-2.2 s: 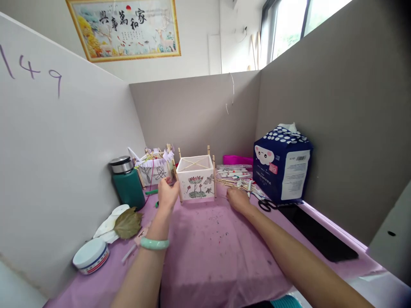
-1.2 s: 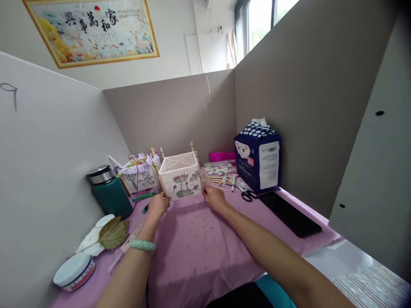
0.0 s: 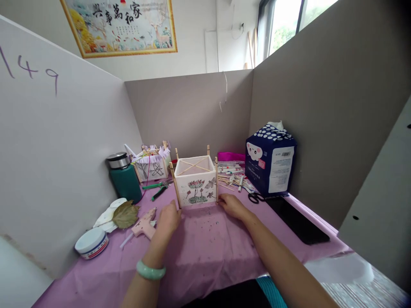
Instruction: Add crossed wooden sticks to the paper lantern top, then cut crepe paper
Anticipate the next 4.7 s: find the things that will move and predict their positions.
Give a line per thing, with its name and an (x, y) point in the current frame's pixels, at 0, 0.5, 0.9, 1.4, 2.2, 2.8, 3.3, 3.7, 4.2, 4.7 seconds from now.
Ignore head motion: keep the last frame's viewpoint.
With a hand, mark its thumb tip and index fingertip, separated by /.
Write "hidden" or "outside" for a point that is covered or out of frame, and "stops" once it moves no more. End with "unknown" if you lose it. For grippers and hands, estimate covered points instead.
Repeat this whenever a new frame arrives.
left hand: (180, 209)/(177, 205) (191, 236)/(193, 238) (182, 218)/(177, 210) (177, 211)/(178, 210) (179, 211)/(179, 210) (184, 222)/(183, 217) (185, 222)/(185, 218) (187, 224)/(189, 225) (189, 226)/(193, 227) (133, 237)/(139, 225)
right hand: (219, 201)/(216, 201) (220, 203)/(219, 204) (218, 204)/(219, 205) (218, 204)/(219, 205) (218, 204)/(219, 204) (230, 188)/(229, 187) (224, 190)/(226, 187) (222, 191)/(224, 186) (225, 185)/(226, 184) (230, 183)/(229, 181)

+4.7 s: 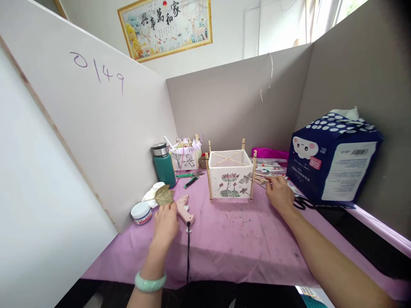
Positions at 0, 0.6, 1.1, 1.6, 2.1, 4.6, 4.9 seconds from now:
pink hot glue gun: (182, 210) (173, 206) stops
left hand: (170, 215)/(175, 206) (189, 200)/(189, 192) (209, 197)/(210, 197) (207, 198)/(208, 198) (207, 204)/(209, 203) (209, 206)/(208, 207) (209, 207)/(208, 205)
right hand: (268, 181)/(266, 179) (261, 182)/(258, 184) (251, 200)/(252, 201) (249, 200)/(250, 203) (252, 207)/(252, 207) (281, 185)/(277, 184) (279, 181)/(277, 183)

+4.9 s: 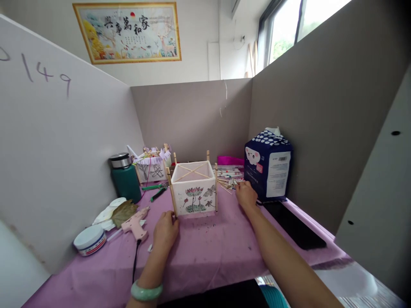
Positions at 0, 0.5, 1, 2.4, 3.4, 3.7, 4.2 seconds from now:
right hand: (237, 186)/(236, 187) (218, 214)/(218, 215) (215, 213)/(217, 213) stops

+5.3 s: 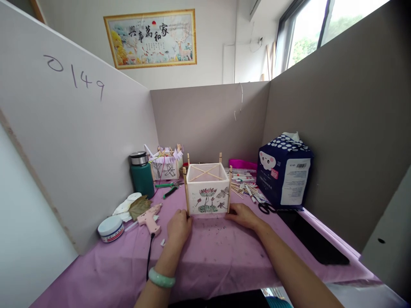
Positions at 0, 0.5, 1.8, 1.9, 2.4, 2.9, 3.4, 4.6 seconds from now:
left hand: (190, 217)/(187, 218) (190, 217)/(187, 218) (190, 217)/(187, 218) (190, 217)/(187, 218) (190, 217)/(187, 218) (189, 217)/(187, 218) (188, 215)/(187, 218) (225, 181)/(225, 180)

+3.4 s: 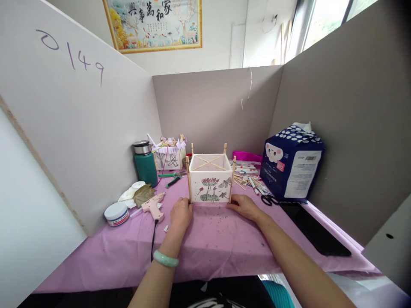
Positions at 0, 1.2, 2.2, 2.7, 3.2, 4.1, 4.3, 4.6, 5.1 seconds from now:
left hand: (190, 204)/(189, 206) (229, 172)/(228, 171) (187, 189)/(185, 185) (189, 205)/(190, 205) (191, 206)/(190, 207) (193, 206)/(189, 205) (192, 192)/(184, 187) (188, 163)/(187, 159) (208, 191)/(207, 196)
right hand: (227, 205)/(230, 207) (228, 204)/(227, 205) (227, 204)/(229, 206) (227, 205)/(230, 206) (229, 206)/(229, 206) (228, 205)/(231, 207) (237, 188)/(235, 198) (241, 168)/(238, 164) (235, 194)/(235, 196)

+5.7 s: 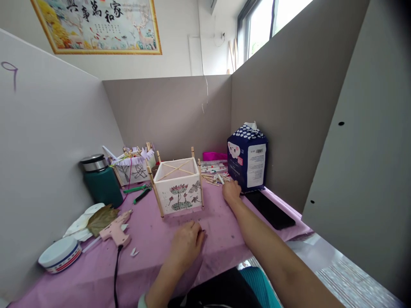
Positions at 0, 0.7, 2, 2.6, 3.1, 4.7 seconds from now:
left hand: (202, 230)/(202, 236) (201, 230)/(201, 236) (203, 233)/(202, 237) (161, 203)/(157, 198) (152, 175)/(150, 172) unknown
right hand: (226, 184)/(226, 183) (230, 183)/(228, 184) (213, 191)/(213, 189) (206, 191)/(205, 195) (196, 198)/(199, 200) (208, 158)/(209, 152)

